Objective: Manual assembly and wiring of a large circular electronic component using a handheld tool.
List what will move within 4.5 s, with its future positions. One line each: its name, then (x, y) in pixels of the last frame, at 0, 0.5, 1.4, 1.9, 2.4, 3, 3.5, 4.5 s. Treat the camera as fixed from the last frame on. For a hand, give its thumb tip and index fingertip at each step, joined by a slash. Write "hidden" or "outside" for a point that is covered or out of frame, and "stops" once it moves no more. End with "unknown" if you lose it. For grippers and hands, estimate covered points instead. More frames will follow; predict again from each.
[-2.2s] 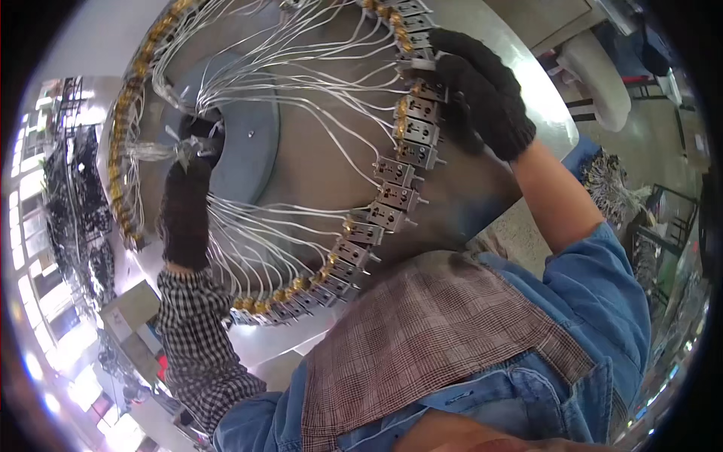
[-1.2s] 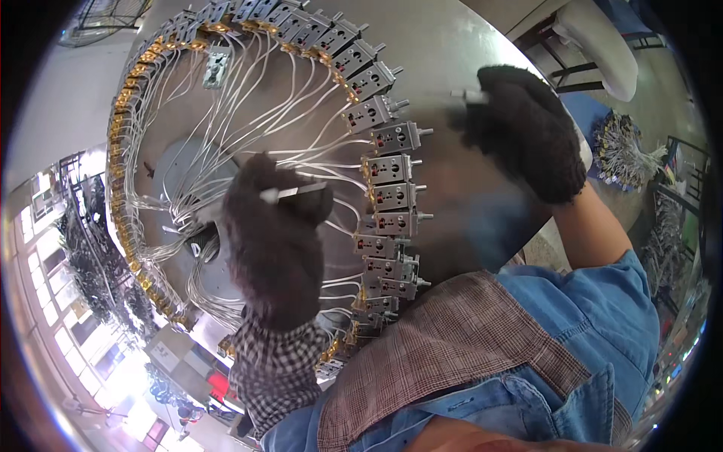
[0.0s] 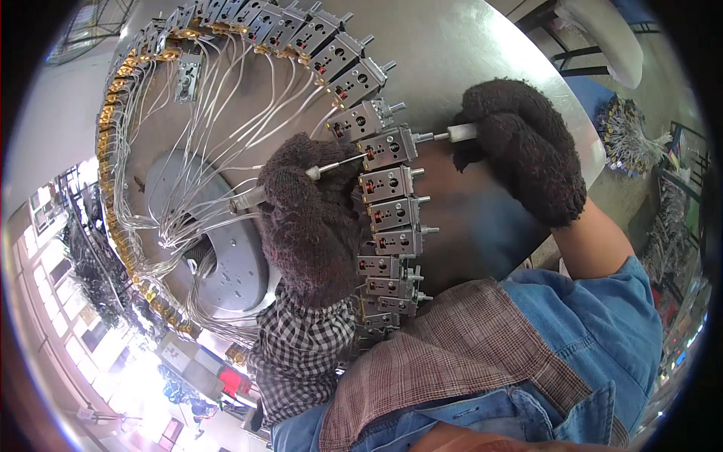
thin screwdriver with grey handle and metal cap: (294, 181) (299, 176) (303, 179) (302, 175) (303, 175) (305, 173) (302, 175) (298, 203)
screwdriver with white plastic handle: (461, 133) (458, 133) (459, 131) (458, 130) (458, 132) (461, 130) (458, 133) (461, 171)
left hand: (268, 180)/(317, 142) (278, 176)/(310, 136) (299, 181)/(304, 139) (288, 178)/(304, 138) (283, 181)/(305, 141) (296, 173)/(313, 139) (296, 177)/(307, 142) (282, 212)/(288, 170)
right hand: (495, 123)/(469, 104) (493, 110)/(466, 91) (490, 106)/(463, 93) (490, 100)/(461, 91) (491, 113)/(460, 101) (506, 111)/(465, 85) (487, 96)/(459, 98) (494, 163)/(473, 129)

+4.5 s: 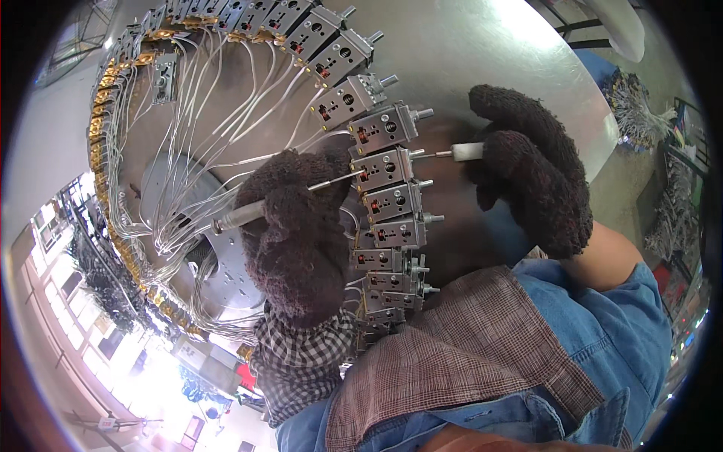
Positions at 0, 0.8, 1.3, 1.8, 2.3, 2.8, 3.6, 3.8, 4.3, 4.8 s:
thin screwdriver with grey handle and metal cap: (285, 200) (283, 188) (281, 200) (285, 201) (288, 197) (285, 197) (286, 195) (288, 194) (306, 234) (296, 221)
screwdriver with white plastic handle: (465, 151) (458, 157) (454, 157) (454, 154) (454, 151) (453, 155) (453, 153) (453, 152) (467, 185) (456, 187)
left hand: (266, 212)/(271, 165) (263, 195)/(280, 153) (272, 199)/(281, 160) (282, 208)/(286, 164) (281, 215)/(279, 165) (278, 201)/(282, 159) (274, 192)/(281, 154) (272, 191)/(288, 157) (300, 246)/(316, 193) (287, 222)/(291, 186)
right hand: (502, 141)/(476, 104) (496, 150)/(469, 106) (496, 157)/(468, 105) (502, 147)/(471, 101) (488, 133)/(456, 127) (495, 144)/(462, 122) (498, 123)/(459, 111) (496, 129)/(465, 103) (507, 179)/(479, 141) (479, 195)/(469, 138)

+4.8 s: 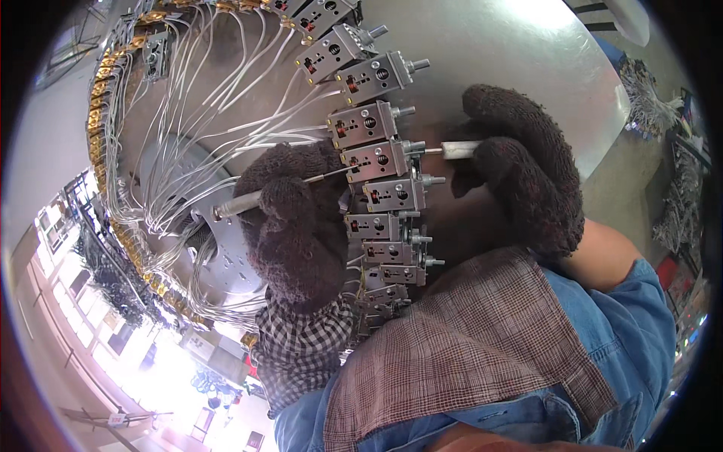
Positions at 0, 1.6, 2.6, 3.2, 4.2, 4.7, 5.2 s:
right hand: (482, 157)/(468, 100) (501, 125)/(467, 96) (486, 134)/(461, 104) (507, 120)/(468, 99) (500, 107)/(460, 102) (502, 119)/(462, 102) (503, 105)/(467, 89)

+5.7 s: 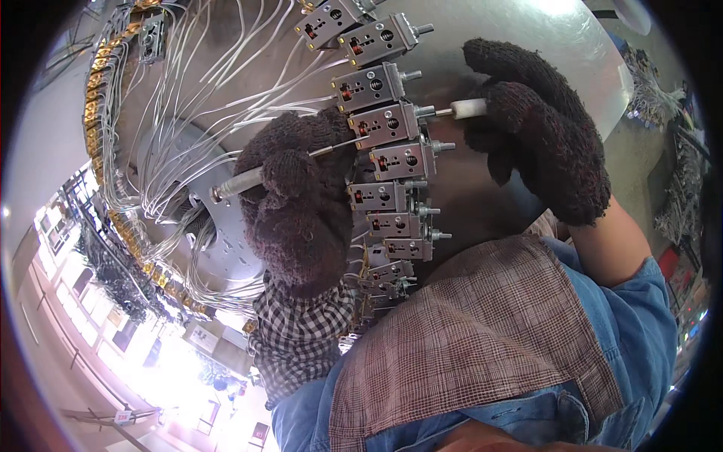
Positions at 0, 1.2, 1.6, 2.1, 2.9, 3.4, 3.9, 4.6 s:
thin screwdriver with grey handle and metal cap: (288, 165) (301, 185) (305, 185) (309, 178) (302, 181) (309, 178) (297, 192) (302, 212)
screwdriver with white plastic handle: (467, 108) (480, 149) (482, 147) (482, 143) (480, 147) (482, 146) (499, 148) (464, 184)
left hand: (283, 173)/(285, 128) (293, 198)/(294, 142) (298, 207)/(313, 149) (291, 194)/(302, 143) (277, 194)/(304, 141) (293, 191)/(297, 140) (265, 216)/(292, 156) (290, 220)/(301, 175)
right hand: (514, 84)/(479, 56) (533, 145)/(503, 93) (529, 140)/(502, 91) (525, 126)/(495, 92) (514, 146)/(490, 100) (512, 148)/(493, 100) (533, 161)/(514, 105) (495, 188)/(483, 136)

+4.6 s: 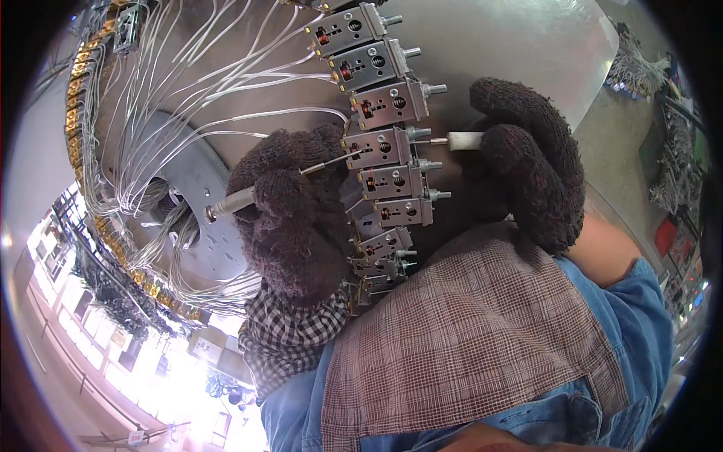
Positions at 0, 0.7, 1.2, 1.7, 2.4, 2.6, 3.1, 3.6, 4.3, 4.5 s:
thin screwdriver with grey handle and metal cap: (282, 182) (281, 179) (281, 176) (286, 171) (280, 173) (282, 172) (284, 169) (286, 172) (287, 181) (296, 209)
screwdriver with white plastic handle: (462, 140) (464, 138) (466, 136) (469, 132) (465, 135) (468, 136) (470, 136) (470, 130) (476, 135) (496, 160)
left hand: (269, 191)/(279, 141) (274, 189)/(262, 144) (276, 185)/(261, 133) (274, 169)/(281, 129) (268, 195)/(276, 136) (277, 181)/(271, 130) (273, 178)/(268, 137) (255, 189)/(283, 143) (275, 197)/(282, 141) (279, 230)/(307, 170)
right hand: (498, 139)/(476, 89) (501, 138)/(480, 90) (508, 136)/(479, 90) (508, 138)/(484, 84) (509, 136)/(478, 88) (503, 143)/(489, 86) (498, 138)/(497, 76) (486, 140)/(483, 83) (521, 137)/(498, 79) (539, 154)/(518, 95)

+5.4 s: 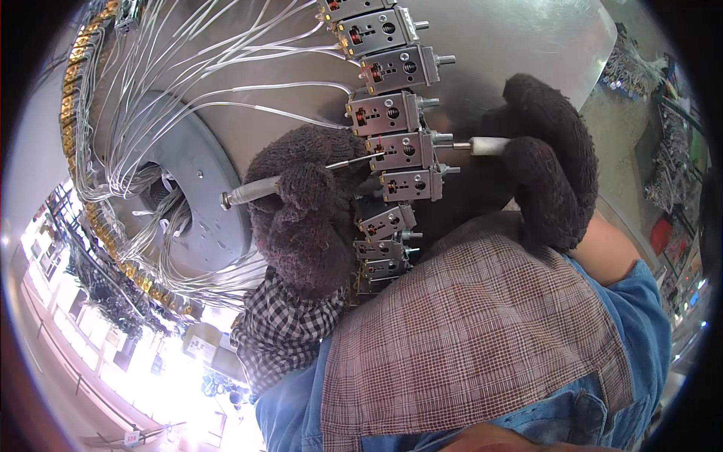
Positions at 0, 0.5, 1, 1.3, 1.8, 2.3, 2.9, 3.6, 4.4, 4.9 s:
thin screwdriver with grey handle and metal cap: (300, 177) (307, 175) (305, 172) (303, 175) (303, 175) (303, 173) (306, 172) (312, 202) (322, 205) (320, 206)
screwdriver with white plastic handle: (485, 146) (486, 140) (485, 137) (487, 142) (488, 141) (487, 138) (488, 138) (511, 163) (491, 177) (492, 177)
left hand: (299, 184)/(303, 142) (278, 190)/(312, 145) (287, 192)/(326, 144) (301, 181)/(334, 133) (297, 184)/(326, 135) (291, 180)/(324, 139) (270, 179)/(313, 143) (294, 213)/(318, 169) (309, 214)/(345, 166) (302, 208)/(335, 167)
right hand: (524, 149)/(502, 102) (508, 148)/(498, 100) (513, 135)/(503, 89) (528, 141)/(505, 87) (522, 150)/(499, 97) (525, 146)/(507, 87) (514, 140)/(499, 96) (549, 159)/(534, 103) (527, 190)/(517, 123) (529, 190)/(511, 131)

